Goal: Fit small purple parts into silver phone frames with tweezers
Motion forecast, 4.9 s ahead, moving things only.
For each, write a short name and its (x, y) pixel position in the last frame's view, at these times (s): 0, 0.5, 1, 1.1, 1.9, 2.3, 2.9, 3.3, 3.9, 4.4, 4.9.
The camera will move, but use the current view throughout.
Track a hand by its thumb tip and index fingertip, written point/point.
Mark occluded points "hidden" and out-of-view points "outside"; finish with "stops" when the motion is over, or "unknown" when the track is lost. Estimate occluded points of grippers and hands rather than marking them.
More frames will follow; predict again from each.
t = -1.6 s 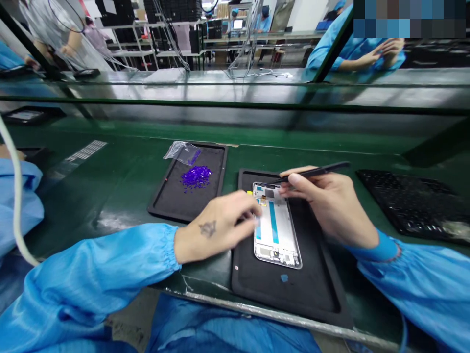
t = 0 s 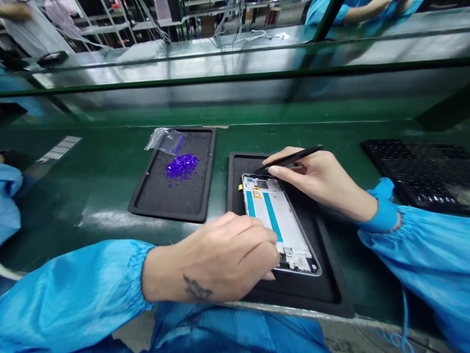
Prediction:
black tweezers: (289, 160) (286, 159) (287, 156) (287, 155) (288, 157) (304, 144) (362, 121) outside (389, 272) (335, 197) (287, 219)
silver phone frame: (278, 222) (278, 222) (278, 222) (278, 222) (278, 222) (278, 222) (278, 222) (285, 198) (262, 93) (245, 91) (245, 91)
black phone-frame tray: (282, 229) (282, 229) (282, 229) (282, 229) (282, 229) (282, 229) (282, 229) (282, 197) (266, 94) (248, 93) (248, 93)
left hand: (277, 270)/(263, 260) (270, 262)/(261, 264) (270, 262)/(260, 265) (270, 262)/(260, 265) (273, 264)/(260, 263) (275, 269)/(263, 262) (277, 325)/(257, 288) (254, 238)/(247, 229) (253, 120)/(256, 107) (206, 128)/(202, 130) (181, 157)/(181, 161)
right hand: (266, 168)/(262, 167) (263, 167)/(260, 168) (265, 164)/(262, 166) (266, 163)/(262, 164) (266, 166)/(264, 169) (279, 151)/(276, 152) (330, 120)/(321, 124) (422, 125)/(397, 127) (359, 256)/(342, 251) (301, 199)/(295, 191) (262, 216)/(245, 209)

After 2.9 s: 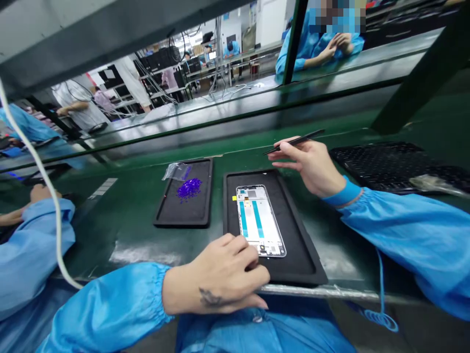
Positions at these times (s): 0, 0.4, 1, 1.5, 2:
black tweezers: (295, 142) (337, 140) (317, 228) (291, 191) (260, 211)
silver phone frame: (258, 220) (258, 198) (244, 131) (233, 130) (233, 130)
black phone-frame tray: (266, 225) (265, 201) (247, 130) (234, 131) (234, 131)
left hand: (269, 299)/(252, 273) (250, 239)/(243, 231) (241, 149)/(241, 141) (203, 159)/(201, 161) (188, 182)/(188, 184)
right hand: (275, 144)/(275, 147) (311, 142)/(308, 143) (299, 222)/(285, 218) (273, 197)/(267, 193) (247, 214)/(233, 209)

